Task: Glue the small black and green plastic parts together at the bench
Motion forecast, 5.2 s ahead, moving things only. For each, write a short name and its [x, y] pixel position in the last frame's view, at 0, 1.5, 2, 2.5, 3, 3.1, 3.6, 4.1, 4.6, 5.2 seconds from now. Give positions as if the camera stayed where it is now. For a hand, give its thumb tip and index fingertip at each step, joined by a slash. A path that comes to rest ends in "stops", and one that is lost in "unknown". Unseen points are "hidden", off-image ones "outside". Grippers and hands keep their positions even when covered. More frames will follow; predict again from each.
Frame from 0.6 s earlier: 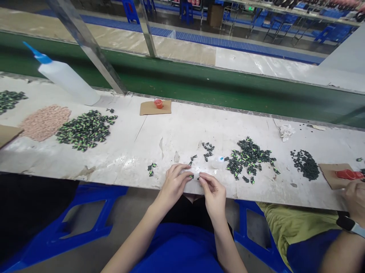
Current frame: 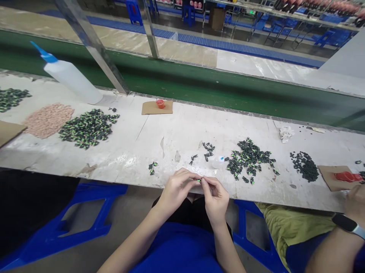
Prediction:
small glue bottle with blue tip: [217, 163] [217, 163] [217, 163] [223, 170] [242, 175] [244, 176] [230, 178] [215, 178] stops
black and green plastic part: [198, 180] [209, 184] hidden hidden hidden hidden hidden hidden hidden hidden
tiny black plastic piece: [201, 180] [211, 185] hidden hidden hidden hidden hidden hidden hidden hidden
left hand: [196, 179]/[201, 181] [204, 184]/[208, 176] [156, 163]/[160, 163] [155, 161]/[158, 163] [148, 163]/[154, 164] [149, 162]/[155, 165] [194, 177]/[196, 176] [191, 179]/[193, 173] stops
right hand: [203, 181]/[200, 180] [213, 186]/[215, 180] [218, 169]/[230, 159] [215, 170]/[222, 166] [237, 178]/[242, 172] [239, 179]/[243, 173] [231, 176]/[227, 174] [215, 175]/[213, 181] [214, 174]/[214, 184] [215, 174]/[216, 184]

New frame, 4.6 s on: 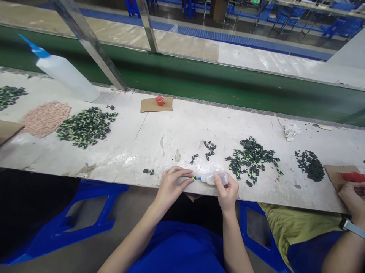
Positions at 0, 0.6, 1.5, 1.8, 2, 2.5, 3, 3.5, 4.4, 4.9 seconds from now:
small glue bottle with blue tip: [215, 178] [215, 179] [223, 177] [224, 168] [222, 168] stops
black and green plastic part: [194, 178] [194, 178] [194, 178] [194, 178] [194, 178] [194, 178] [195, 179] [200, 181] [207, 185] [208, 188]
tiny black plastic piece: [192, 162] [192, 162] [192, 162] [192, 162] [192, 161] [206, 182] [200, 179] [202, 181] [209, 186] [211, 189]
left hand: [192, 179]/[193, 173] [192, 179]/[193, 174] [192, 179]/[193, 174] [191, 170]/[191, 168] [192, 163]/[193, 163] [204, 178]/[205, 180] [192, 179]/[197, 178] [198, 182]/[204, 183] [204, 187]/[203, 173] [206, 189]/[194, 175]
right hand: [215, 174]/[215, 184] [216, 174]/[217, 184] [225, 174]/[222, 177] [217, 171]/[231, 170] [213, 167]/[229, 165] [202, 184]/[208, 180] [203, 180]/[200, 179] [203, 184]/[202, 181] [209, 189]/[217, 184] [208, 192]/[217, 187]

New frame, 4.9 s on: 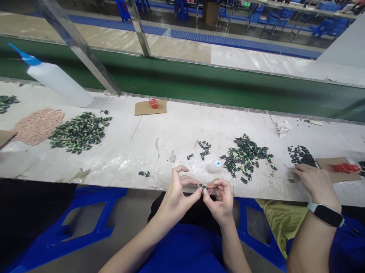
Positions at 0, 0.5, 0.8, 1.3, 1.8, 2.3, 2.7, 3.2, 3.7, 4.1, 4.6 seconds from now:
small glue bottle with blue tip: [214, 166] [214, 166] [214, 166] [220, 171] [219, 174] [214, 177] [213, 177] [212, 176] [213, 176] [213, 177] [221, 168]
black and green plastic part: [203, 186] [231, 174] hidden hidden hidden hidden hidden hidden hidden hidden hidden
black and green plastic part: [147, 174] [147, 174] [147, 172] [164, 169] [191, 177] stops
tiny black plastic piece: [205, 187] [232, 175] hidden hidden hidden hidden hidden hidden hidden hidden hidden
left hand: [201, 187]/[189, 174] [178, 175]/[176, 165] [146, 171]/[150, 167] [165, 168]/[164, 170] [190, 178]/[191, 173] [189, 176]/[192, 175] [190, 176]/[192, 176] [190, 176]/[192, 176] [190, 176]/[191, 176] [190, 175]/[191, 176] [189, 170]/[189, 166]
right hand: [203, 190]/[212, 184] [231, 178]/[232, 177] [222, 169]/[231, 159] [214, 175]/[221, 170] [216, 176]/[218, 169] [213, 175]/[213, 179] [212, 174]/[212, 179] [212, 173]/[212, 180] [213, 173]/[214, 181] [212, 173]/[214, 182] [216, 172]/[225, 170]

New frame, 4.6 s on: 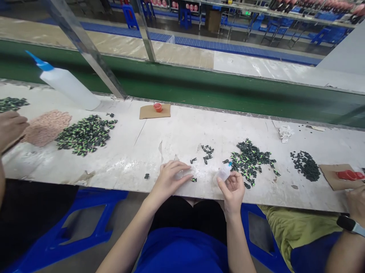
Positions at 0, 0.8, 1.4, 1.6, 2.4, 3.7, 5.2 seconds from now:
small glue bottle with blue tip: [224, 173] [216, 167] [216, 167] [216, 167] [216, 167] [216, 167] [217, 179]
black and green plastic part: [194, 180] [195, 180] [196, 180] [197, 181] [205, 188] [220, 183] hidden
black and green plastic part: [147, 176] [147, 176] [147, 176] [147, 176] [147, 176] [147, 176] [194, 178]
tiny black plastic piece: [191, 162] [205, 176] [199, 180] [199, 181] [207, 187] [223, 183] hidden
left hand: [191, 174]/[192, 170] [202, 176]/[208, 176] [191, 179]/[196, 179] [193, 180]/[198, 181] [203, 189]/[206, 187] [192, 184]/[195, 175] [191, 179]/[196, 175]
right hand: [219, 177]/[227, 175] [203, 182]/[205, 177] [201, 183]/[198, 181] [200, 183]/[198, 182] [207, 190]/[209, 187] [225, 184]/[227, 183] [216, 175]/[217, 182]

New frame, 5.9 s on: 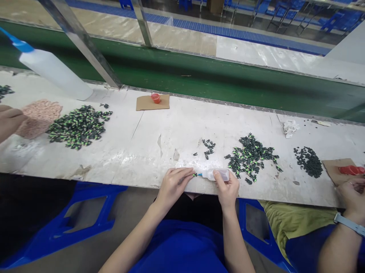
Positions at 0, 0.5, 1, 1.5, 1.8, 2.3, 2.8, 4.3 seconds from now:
small glue bottle with blue tip: [216, 175] [217, 175] [216, 176] [228, 172] [219, 163] stops
black and green plastic part: [195, 174] [195, 174] [195, 174] [194, 175] [195, 175] [195, 175] [195, 174] [206, 181]
tiny black plastic piece: [195, 154] [195, 154] [195, 154] [195, 154] [196, 154] [205, 175] [202, 177] [209, 182]
left hand: [193, 175]/[196, 171] [193, 175]/[196, 171] [193, 175]/[196, 172] [193, 175]/[194, 169] [193, 157]/[194, 156] [201, 172]/[203, 175] [193, 175]/[197, 173] [204, 183]/[207, 181]
right hand: [216, 170]/[218, 180] [217, 170]/[219, 180] [216, 171]/[218, 181] [223, 173]/[229, 173] [211, 165]/[227, 163] [205, 180]/[205, 175] [204, 179]/[201, 176] [211, 185]/[207, 184]

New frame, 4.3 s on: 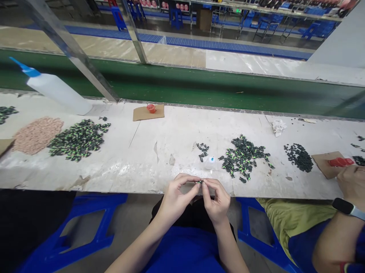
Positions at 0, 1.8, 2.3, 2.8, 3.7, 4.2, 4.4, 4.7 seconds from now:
small glue bottle with blue tip: [209, 162] [209, 162] [209, 162] [209, 162] [209, 162] [209, 162] [209, 162] [217, 169]
handful of black and green plastic parts: hidden hidden [79, 139] [81, 137] [182, 158] [184, 160] [182, 166] [182, 166]
left hand: [198, 183]/[201, 181] [165, 171]/[160, 159] [110, 133]/[85, 123] [95, 129]/[91, 128] [183, 154]/[184, 155] [194, 161]/[190, 153] [197, 158]/[202, 153] [197, 156]/[197, 157]

